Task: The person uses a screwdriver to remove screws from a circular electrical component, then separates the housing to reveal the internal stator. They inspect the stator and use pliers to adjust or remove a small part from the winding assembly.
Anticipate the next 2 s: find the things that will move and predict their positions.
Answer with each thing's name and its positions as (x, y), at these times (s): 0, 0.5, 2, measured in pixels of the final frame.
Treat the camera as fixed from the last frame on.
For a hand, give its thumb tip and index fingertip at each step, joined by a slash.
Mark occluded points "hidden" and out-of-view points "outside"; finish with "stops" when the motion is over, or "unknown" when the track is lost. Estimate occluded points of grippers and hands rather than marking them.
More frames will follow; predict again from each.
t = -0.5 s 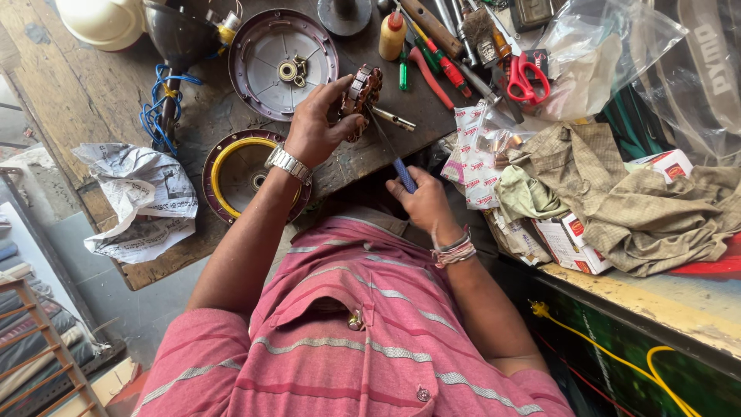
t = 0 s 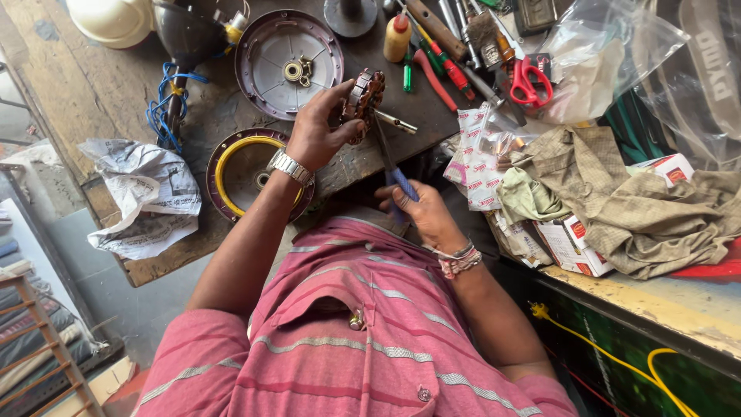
right hand: (392, 190)/(384, 189) (408, 179)/(389, 191) (399, 185)/(387, 190)

